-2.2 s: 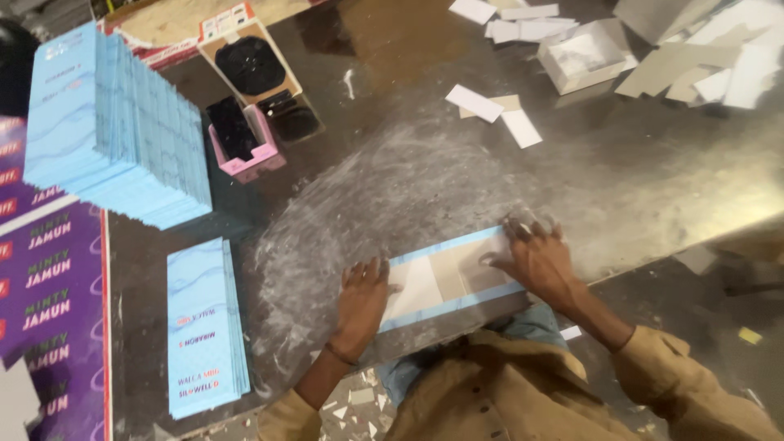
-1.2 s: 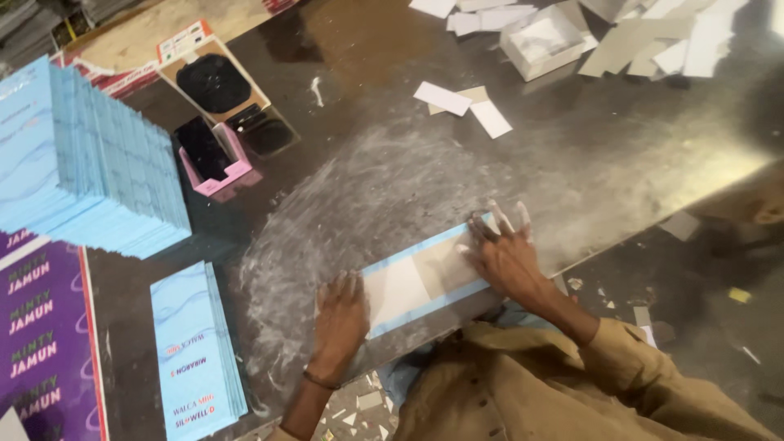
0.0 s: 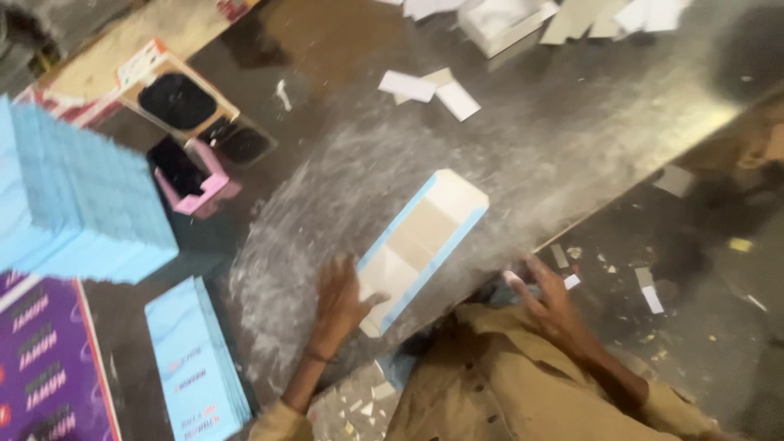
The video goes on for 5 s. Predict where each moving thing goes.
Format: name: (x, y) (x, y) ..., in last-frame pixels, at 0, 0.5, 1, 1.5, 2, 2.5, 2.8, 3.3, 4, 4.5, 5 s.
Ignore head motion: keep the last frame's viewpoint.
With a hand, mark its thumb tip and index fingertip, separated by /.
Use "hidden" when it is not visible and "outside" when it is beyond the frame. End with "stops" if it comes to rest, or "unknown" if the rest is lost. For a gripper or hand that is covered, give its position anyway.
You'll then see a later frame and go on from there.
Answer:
blue-edged cardboard cover with two white panels: (415, 250) (441, 269) (425, 236) (410, 237) (417, 241) (423, 247) (423, 247) (422, 249) (424, 251) (433, 220) (419, 200)
left hand: (387, 294)/(350, 258) (399, 287)/(396, 276) (382, 247)/(391, 249) (353, 203)/(357, 196) (368, 205)/(354, 190) (373, 212)/(358, 196) (366, 216)/(361, 199) (363, 222)/(358, 203) (370, 221)/(360, 200) (360, 256)/(343, 236) (444, 295)/(438, 268)
right hand: (507, 280)/(505, 257) (495, 286)/(473, 300) (442, 232)/(434, 223) (434, 235)/(416, 221) (401, 185)/(386, 163) (403, 188)/(394, 171) (411, 198)/(392, 171) (404, 203)/(390, 174) (523, 269)/(519, 288) (517, 233)/(496, 233) (449, 157)/(448, 143)

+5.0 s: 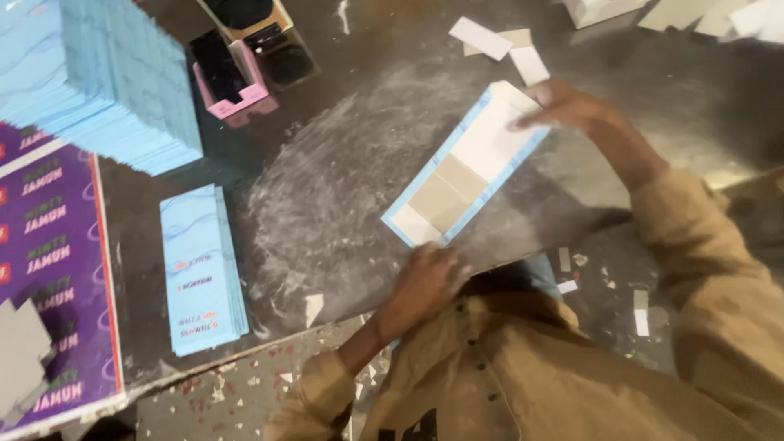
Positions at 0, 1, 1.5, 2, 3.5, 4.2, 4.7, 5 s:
blue-edged cardboard cover with two white panels: (466, 168) (462, 210) (465, 213) (473, 211) (469, 221) (481, 227) (474, 225) (480, 215)
left hand: (464, 271)/(464, 243) (403, 156)/(391, 145) (401, 170)/(408, 155) (407, 166)/(403, 153) (416, 168)/(409, 149) (434, 192)/(425, 167) (432, 197)/(424, 168) (427, 192)/(415, 165)
right hand: (511, 131)/(513, 115) (462, 153)/(468, 129) (463, 153)/(461, 127) (462, 154)/(468, 130) (463, 162)/(459, 141) (445, 198)/(435, 163) (441, 194)/(438, 159) (472, 166)/(471, 134)

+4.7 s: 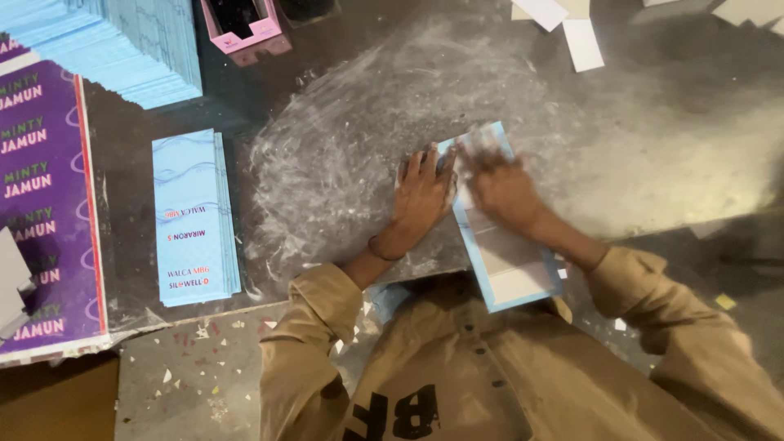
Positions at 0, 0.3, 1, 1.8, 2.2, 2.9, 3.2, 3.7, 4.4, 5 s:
blue-edged cardboard cover with two white panels: (496, 217) (503, 209) (492, 210) (412, 186) (425, 186) (415, 227) (413, 230) (251, 204) (175, 241) (207, 243)
left hand: (453, 179)/(450, 147) (449, 174)/(441, 142) (474, 208)/(440, 158) (383, 213)/(399, 197) (396, 211)/(406, 209) (377, 183)/(388, 208) (378, 181)/(387, 174) (249, 189)/(258, 179) (246, 225)/(160, 204) (224, 264)/(138, 251)
right hand: (464, 178)/(467, 139) (504, 152)/(509, 115) (550, 254)/(547, 244) (469, 185)/(462, 205) (469, 181)/(467, 202) (455, 228)/(449, 221) (454, 232)/(445, 224) (435, 253)/(428, 216) (486, 232)/(479, 207) (646, 202)/(660, 179)

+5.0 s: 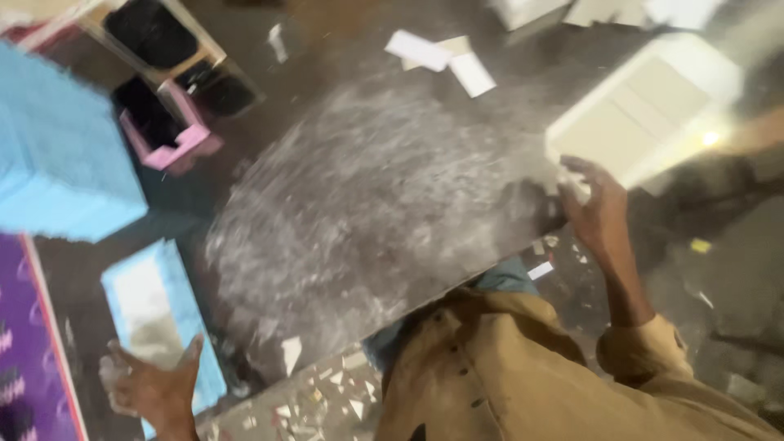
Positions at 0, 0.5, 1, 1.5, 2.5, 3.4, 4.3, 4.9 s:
blue-edged cardboard cover with large grey panel: (643, 110) (596, 161) (612, 175) (594, 193) (438, 207) stops
left hand: (200, 340)/(110, 347) (408, 242)/(403, 207) (555, 228)/(565, 200) (545, 255)/(542, 224) (392, 223)/(398, 188) (371, 211)/(371, 175) (367, 237)/(356, 207) (346, 241)/(338, 211)
right hand: (565, 185)/(570, 163) (567, 219)/(567, 199) (637, 233)/(644, 224) (581, 243)/(617, 235) (468, 209)/(456, 150) (445, 184)/(428, 162) (380, 236)/(372, 205) (369, 241)/(364, 205)

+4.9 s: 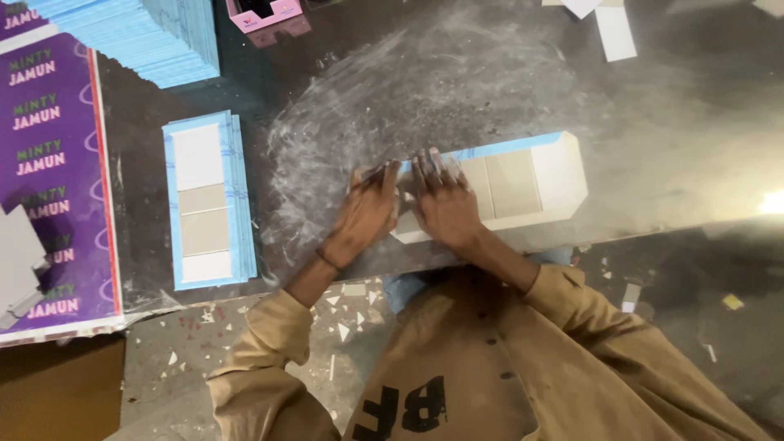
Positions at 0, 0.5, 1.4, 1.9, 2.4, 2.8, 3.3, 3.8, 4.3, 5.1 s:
blue-edged cardboard cover with large grey panel: (486, 187) (475, 199) (480, 197) (557, 210) (571, 201) (499, 180) (488, 185) (495, 184) stops
left hand: (394, 196)/(394, 163) (396, 200)/(386, 161) (409, 222)/(386, 177) (487, 247)/(470, 205) (517, 263)/(513, 206) (459, 188)/(464, 133) (442, 182)/(442, 143) (430, 188)/(427, 158) (436, 187)/(445, 150) (428, 208)/(424, 170)
right hand: (416, 202)/(421, 163) (587, 209)/(603, 175) (503, 266)/(474, 275) (539, 286)/(515, 282) (617, 238)/(608, 234) (557, 165)/(549, 144) (529, 173)/(523, 139) (532, 176)/(527, 139) (530, 173)/(514, 143) (507, 190)/(513, 159)

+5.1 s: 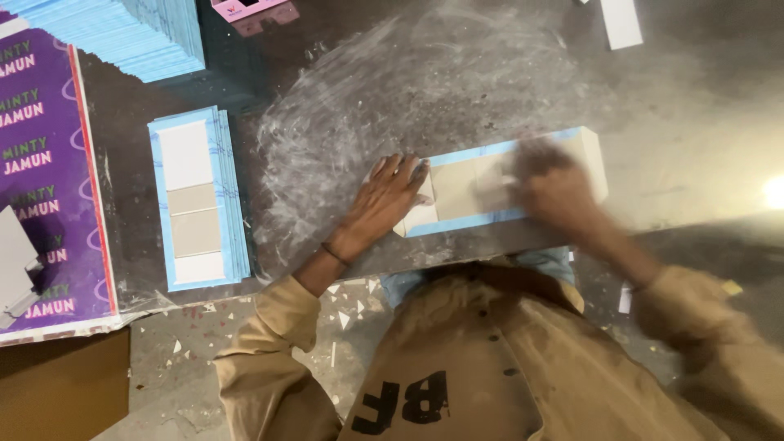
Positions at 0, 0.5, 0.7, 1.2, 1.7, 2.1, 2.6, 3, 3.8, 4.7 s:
blue-edged cardboard cover with large grey panel: (496, 183) (496, 184) (496, 187) (491, 193) (497, 189) (522, 193) (569, 197) (572, 201) (473, 166) (479, 168)
left hand: (426, 203)/(422, 163) (420, 192)/(418, 166) (419, 193)/(418, 167) (417, 194)/(411, 165) (411, 185)/(407, 158) (424, 198)/(422, 177) (467, 235)/(471, 221) (463, 235)/(477, 208) (441, 93)/(448, 81) (446, 116)/(440, 77)
right hand: (509, 183)/(516, 151) (535, 162)/(555, 125) (495, 179)/(514, 157) (503, 179)/(538, 141) (582, 169)/(614, 133) (578, 257)/(553, 261) (534, 257)/(516, 267) (533, 262)/(513, 275) (513, 222)/(505, 204) (490, 103)/(483, 64)

